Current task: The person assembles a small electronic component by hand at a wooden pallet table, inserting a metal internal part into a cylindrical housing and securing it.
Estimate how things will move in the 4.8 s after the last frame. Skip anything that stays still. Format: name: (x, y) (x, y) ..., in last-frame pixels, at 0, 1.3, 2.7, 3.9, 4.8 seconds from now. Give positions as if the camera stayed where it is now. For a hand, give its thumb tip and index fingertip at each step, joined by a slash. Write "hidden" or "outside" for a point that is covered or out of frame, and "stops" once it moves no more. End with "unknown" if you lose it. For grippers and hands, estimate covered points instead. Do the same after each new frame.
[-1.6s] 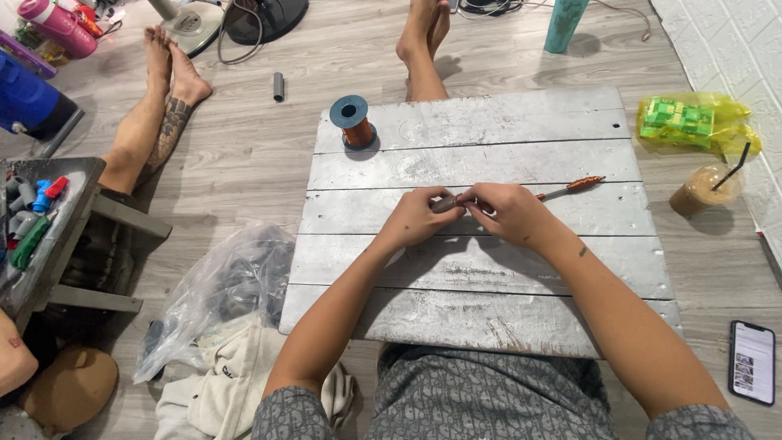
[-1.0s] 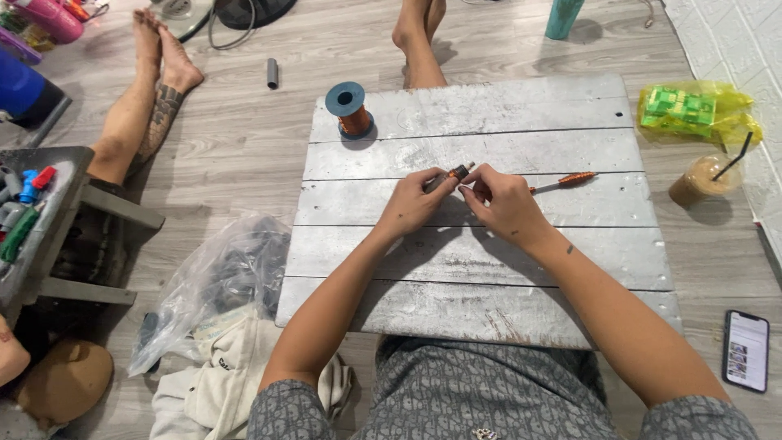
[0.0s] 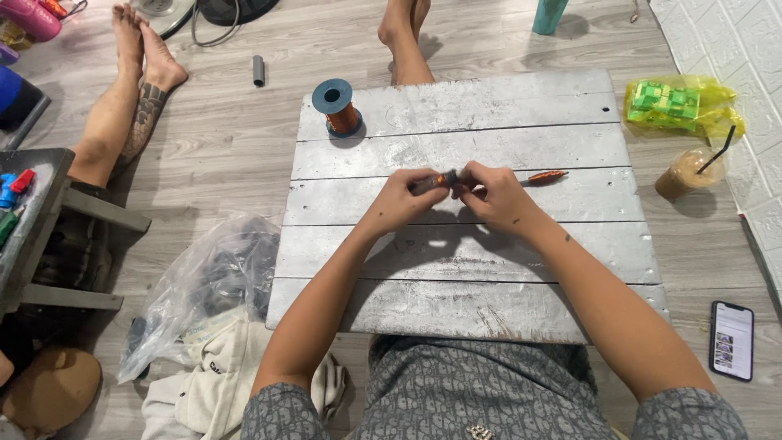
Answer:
dark motor armature with copper windings: (433, 183) (433, 194) (424, 193) hidden (442, 204)
blue spool of copper wire: (338, 109) (338, 109) (296, 78) outside (340, 118)
left hand: (450, 192)/(449, 188) (456, 193)/(442, 200) (443, 204)/(443, 203) (451, 203)/(450, 203) (455, 208)/(452, 214)
right hand: (453, 191)/(458, 186) (464, 182)/(474, 176) (307, 88)/(315, 61) (275, 4)/outside (341, 127)/(298, 76)

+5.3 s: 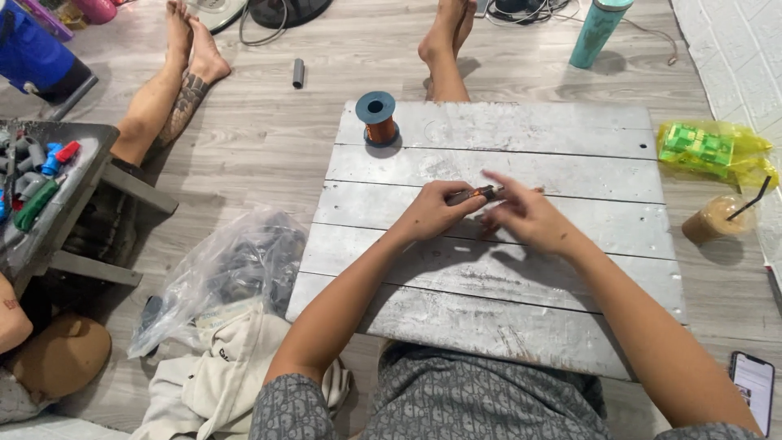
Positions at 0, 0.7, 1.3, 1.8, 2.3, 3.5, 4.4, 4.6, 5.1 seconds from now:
dark motor armature with copper windings: (469, 196) (454, 236) (453, 189) (470, 201) (445, 171) (439, 175) (315, 132) (332, 131) (384, 142)
thin metal rod wound with copper wire: (513, 208) (583, 185) (578, 205) (591, 195) (610, 180) (564, 185) (585, 169) (584, 159) (617, 192)
left hand: (484, 198)/(480, 202) (474, 246)/(471, 250) (469, 199)/(464, 185) (484, 210)/(475, 198) (456, 175)/(463, 176) (440, 168)/(453, 186) (303, 120)/(327, 129) (320, 119)/(343, 130) (395, 143)/(396, 155)
right hand: (490, 221)/(482, 173) (481, 217)/(479, 219) (476, 220)/(477, 190) (500, 189)/(493, 185) (507, 201)/(495, 197) (502, 200)/(491, 184) (556, 170)/(550, 152) (571, 165)/(573, 149) (581, 188)/(586, 163)

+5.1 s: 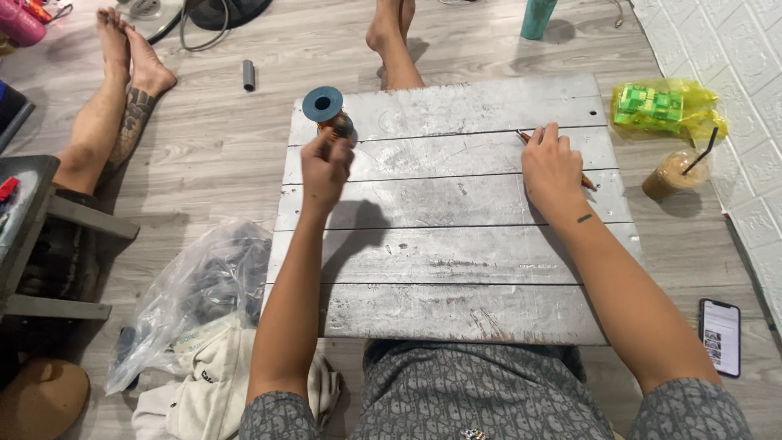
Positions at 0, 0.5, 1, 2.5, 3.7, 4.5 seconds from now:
dark motor armature with copper windings: (336, 134) (405, 168) (420, 180) (407, 174) (416, 174) (424, 200)
thin metal rod wound with copper wire: (556, 160) (534, 183) stops
left hand: (347, 135)/(351, 147) (419, 171)/(418, 175) (433, 186)/(427, 186) (419, 181)/(414, 185) (429, 177)/(417, 186) (435, 216)/(413, 209)
right hand: (541, 158)/(542, 132) (507, 149)/(503, 128) (452, 191)/(448, 192) (444, 199)/(447, 200) (444, 199)/(445, 196) (442, 209)/(443, 208)

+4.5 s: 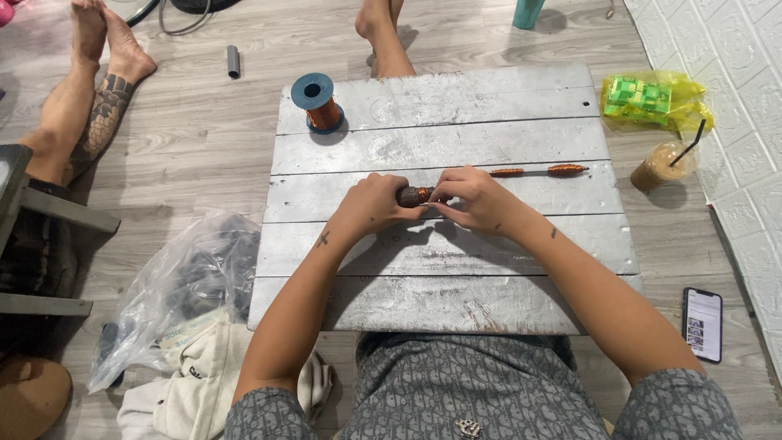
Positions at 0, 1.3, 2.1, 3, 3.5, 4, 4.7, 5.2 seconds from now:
dark motor armature with copper windings: (415, 196) (408, 197) (409, 195) (408, 174) (430, 218) (423, 193) (389, 156) (315, 122)
thin metal rod wound with copper wire: (535, 172) (535, 172) (535, 172) (535, 172) (535, 172) (535, 172) (444, 191) (515, 139)
left hand: (426, 211)/(403, 205) (421, 197)/(383, 210) (424, 194)/(390, 211) (418, 166)/(410, 194) (442, 219)/(429, 232) (435, 206)/(416, 205) (402, 152)/(401, 174) (316, 115)/(332, 135)
right hand: (433, 205)/(434, 203) (425, 101)/(449, 71) (606, 92)/(634, 78) (430, 184)/(426, 186) (438, 197)/(439, 200) (439, 200)/(438, 196) (443, 190)/(444, 183) (510, 133)/(506, 134)

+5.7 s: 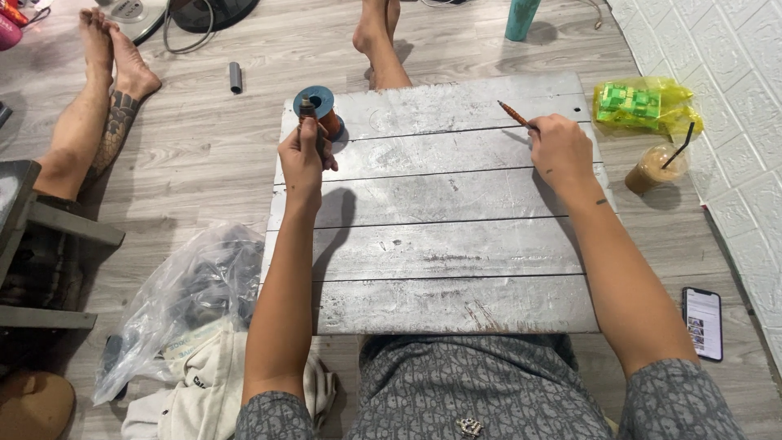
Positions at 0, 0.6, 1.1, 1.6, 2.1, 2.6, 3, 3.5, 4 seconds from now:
dark motor armature with copper windings: (310, 130) (381, 158) (420, 183) (426, 210) (414, 188) (414, 182) (412, 184) (410, 185) (393, 171)
left hand: (310, 118)/(326, 136) (397, 161)/(390, 169) (430, 192)/(420, 194) (447, 223)/(424, 221) (427, 190)/(412, 205) (425, 185)/(413, 200) (422, 188)/(396, 202) (417, 191)/(405, 202) (404, 175)/(400, 185)
right hand: (533, 131)/(531, 127) (468, 159)/(467, 132) (444, 194)/(443, 194) (443, 208)/(446, 206) (438, 207)/(437, 205) (450, 171)/(446, 155) (366, 16)/(372, 9) (392, 83)/(412, 9) (438, 192)/(423, 176)

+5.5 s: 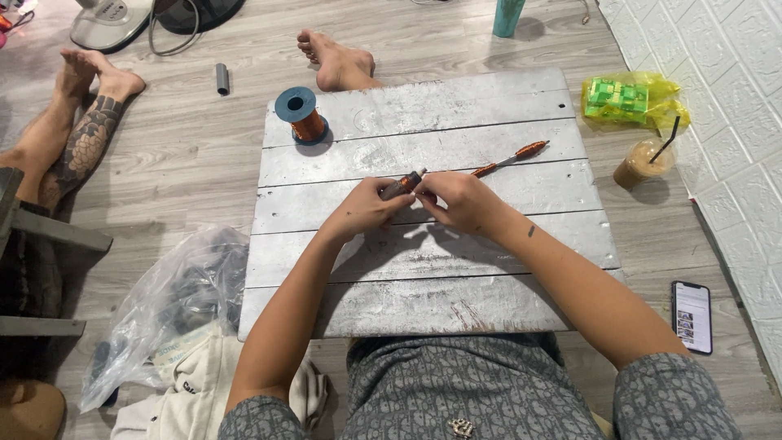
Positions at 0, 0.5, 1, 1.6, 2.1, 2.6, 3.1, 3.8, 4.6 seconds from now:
dark motor armature with copper windings: (401, 186) (389, 175) (350, 149) (276, 135) (258, 141) (290, 138) (410, 181) (407, 197) (393, 177)
thin metal rod wound with copper wire: (503, 163) (503, 163) (465, 171) (512, 146) (511, 128) (537, 153) (541, 147) stops
left hand: (416, 199)/(404, 208) (400, 173)/(396, 195) (355, 143)/(362, 163) (266, 123)/(291, 137) (242, 121)/(271, 136) (286, 125)/(305, 144) (422, 188)/(407, 194) (421, 208)/(405, 212) (395, 192)/(384, 183)
right hand: (418, 197)/(419, 194) (422, 194)/(420, 191) (450, 177)/(447, 171) (487, 147)/(485, 139) (507, 130)/(501, 117) (521, 149)/(520, 126) (422, 198)/(419, 204) (433, 195)/(435, 196) (415, 202)/(409, 195)

